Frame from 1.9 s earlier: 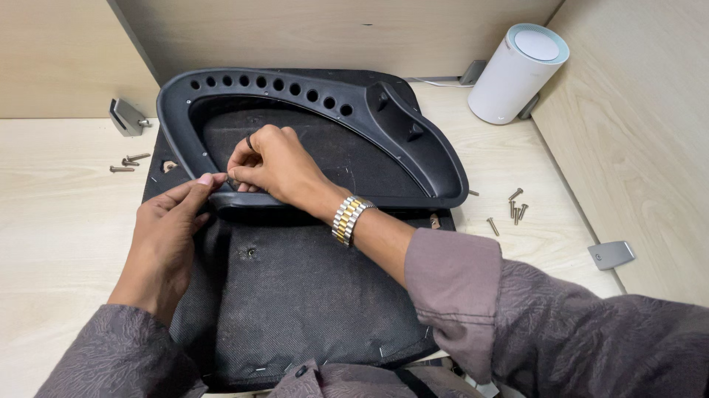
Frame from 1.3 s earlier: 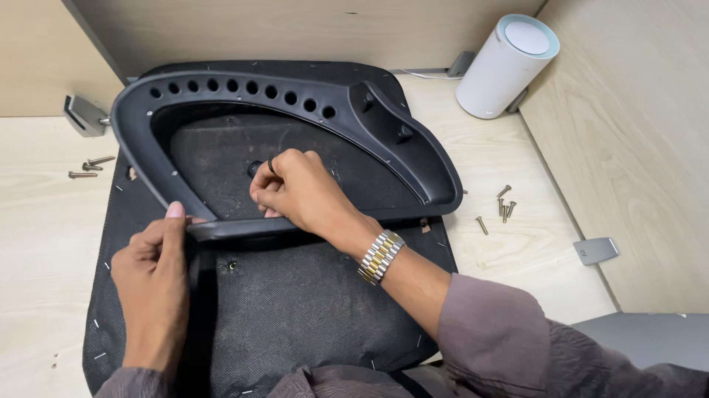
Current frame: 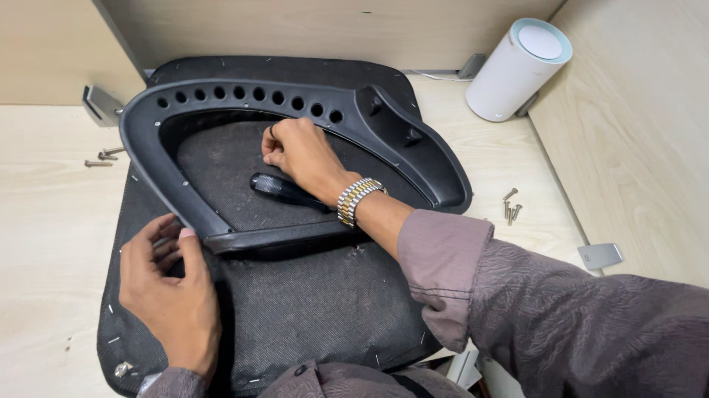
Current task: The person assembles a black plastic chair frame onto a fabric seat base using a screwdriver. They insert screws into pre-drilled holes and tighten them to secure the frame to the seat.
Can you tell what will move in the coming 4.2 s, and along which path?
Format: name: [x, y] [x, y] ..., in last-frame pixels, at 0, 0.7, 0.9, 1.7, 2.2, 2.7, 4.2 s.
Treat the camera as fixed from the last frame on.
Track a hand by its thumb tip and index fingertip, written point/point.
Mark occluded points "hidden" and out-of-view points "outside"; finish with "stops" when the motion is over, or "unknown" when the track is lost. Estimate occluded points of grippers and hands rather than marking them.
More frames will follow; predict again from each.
tiny silver screw: hidden [219, 221] [218, 225] hidden hidden hidden [227, 171]
left hand: [185, 230]/[174, 218] [186, 232]/[185, 221] [190, 233]/[190, 223] [190, 239]/[197, 226] [189, 239]/[197, 225] [191, 239]/[198, 226] [238, 179]/[221, 169]
right hand: [267, 158]/[271, 156] [217, 215]/[213, 207] [221, 221]/[215, 213] [236, 230]/[224, 229] [234, 230]/[227, 226] [230, 233]/[232, 226] [231, 165]/[235, 168]

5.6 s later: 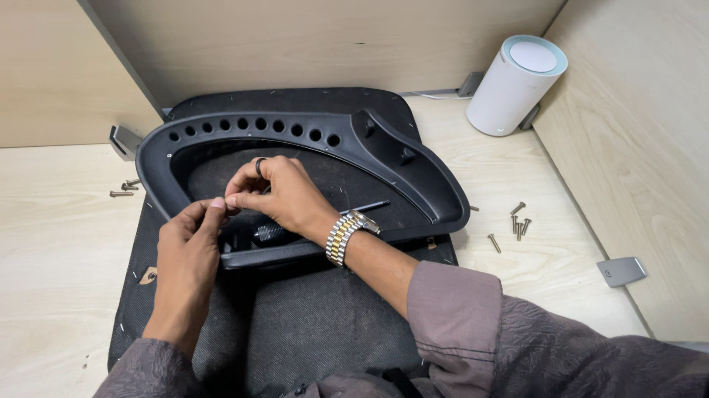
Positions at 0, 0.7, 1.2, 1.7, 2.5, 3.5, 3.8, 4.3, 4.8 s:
tiny silver screw: [226, 203] [225, 210] [220, 216] [219, 187] hidden hidden hidden hidden [206, 207]
left hand: [219, 202]/[234, 212] [222, 205]/[237, 216] [217, 211]/[235, 220] [219, 210]/[234, 220] [203, 239]/[199, 243] [203, 237]/[200, 240] [201, 237]/[199, 240] stops
right hand: [229, 201]/[231, 197] [227, 207]/[229, 201] [219, 211]/[226, 209] [240, 202]/[242, 198] [219, 184]/[221, 180] [214, 179]/[214, 173] [217, 184]/[217, 175] [231, 181]/[230, 182] [205, 201]/[210, 199]

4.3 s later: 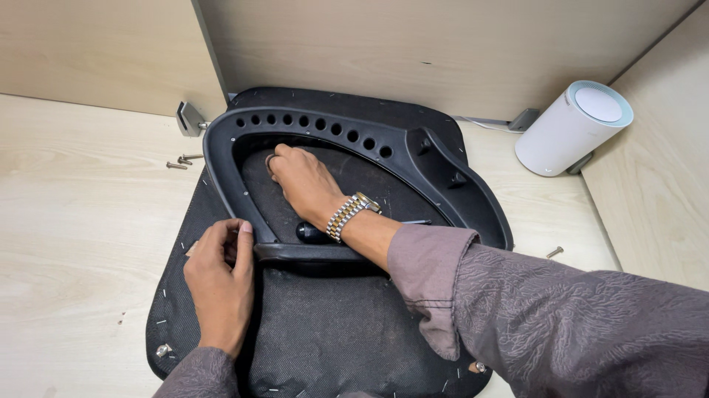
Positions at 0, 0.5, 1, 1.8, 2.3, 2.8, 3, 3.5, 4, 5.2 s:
black-handled screwdriver: [343, 230] [343, 230] [343, 230] [343, 230] [343, 230] [343, 230] [343, 230] [343, 230] [343, 230] [294, 178]
tiny silver screw: hidden [255, 197] [278, 224] [271, 239] [274, 239] [270, 239] [272, 239] [275, 240] hidden hidden
right hand: [281, 175]/[280, 176] [256, 191]/[260, 190] [278, 220]/[279, 219] [272, 236]/[272, 229] [275, 236]/[276, 231] [273, 238]/[275, 232] [274, 235]/[275, 230] [276, 235]/[276, 231] [279, 230]/[280, 226] [294, 169]/[312, 115]

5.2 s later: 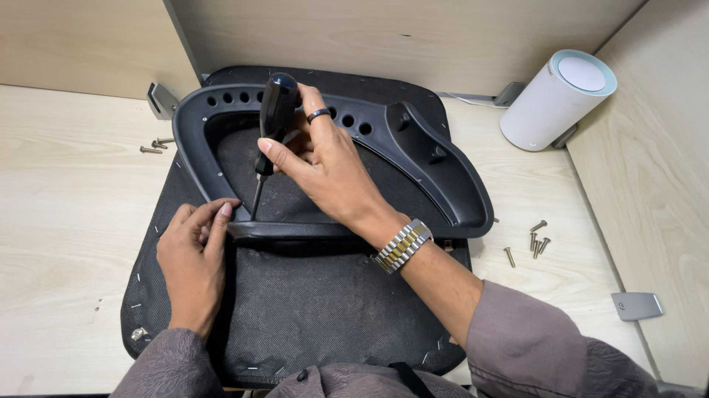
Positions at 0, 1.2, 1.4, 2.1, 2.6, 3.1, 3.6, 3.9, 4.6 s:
black-handled screwdriver: [267, 155] [285, 152] [292, 155] [310, 162] [302, 160] [302, 165] [274, 165] [262, 171] [250, 170]
left hand: [229, 209]/[233, 202] [230, 209]/[233, 201] [230, 208]/[232, 200] [236, 212]/[236, 203] [239, 211]/[238, 202] [238, 212]/[239, 205] [231, 205]/[235, 202] [237, 214]/[239, 200] [248, 198]/[238, 191]
right hand: [263, 143]/[283, 87] [287, 134]/[309, 96] [296, 132]/[317, 111] [314, 138]/[340, 129] [306, 146]/[338, 102] [302, 149]/[337, 118] [256, 177]/[266, 163] [249, 194]/[260, 172] [234, 187]/[245, 169]

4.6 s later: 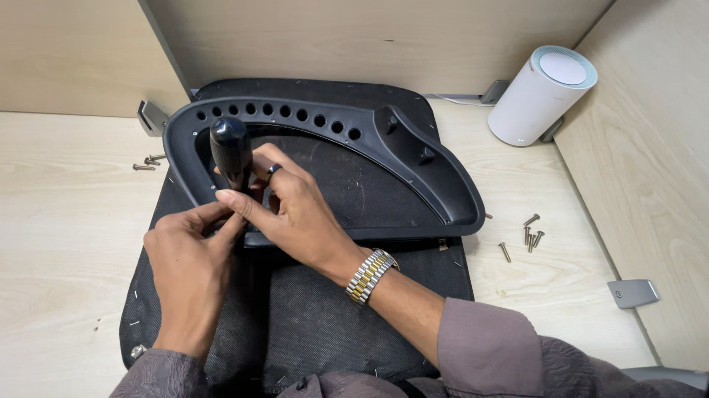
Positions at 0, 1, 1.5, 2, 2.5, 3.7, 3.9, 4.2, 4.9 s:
left hand: [238, 210]/[228, 203] [248, 218]/[243, 221] [198, 172]/[203, 148] [228, 160]/[240, 138] [235, 170]/[240, 139] [235, 164]/[251, 147] [221, 155]/[245, 138] [239, 166]/[261, 152] [209, 167]/[243, 153]
right hand: [221, 200]/[232, 182] [233, 212]/[227, 187] [226, 218]/[239, 182] [229, 204]/[235, 184] [217, 210]/[238, 172] [224, 215]/[235, 163] [233, 209]/[224, 176] [223, 211]/[240, 154] [228, 223]/[231, 188]

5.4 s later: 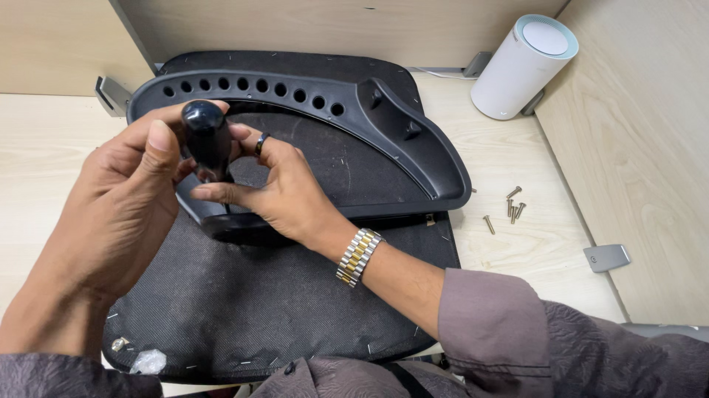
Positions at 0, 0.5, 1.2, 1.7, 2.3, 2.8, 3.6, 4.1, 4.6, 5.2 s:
black-handled screwdriver: [215, 164] [211, 162] [209, 162] [205, 165] [201, 160] [194, 158] [203, 153] [216, 158] [208, 164] [207, 158]
left hand: [161, 125]/[220, 117] [180, 127]/[217, 117] [190, 142]/[214, 125] [169, 138]/[207, 129] [169, 134]/[209, 125] [131, 119]/[200, 133] [200, 147]/[213, 129] [213, 155]/[230, 146] [192, 159]/[224, 145] [187, 143]/[222, 142]
right hand: [200, 204]/[205, 162] [201, 198]/[207, 171] [202, 204]/[200, 165] [205, 209]/[205, 182] [198, 195]/[194, 175] [200, 188]/[185, 144] [209, 189]/[201, 156] [196, 195]/[221, 160] [193, 196]/[210, 144] [196, 196]/[217, 136]

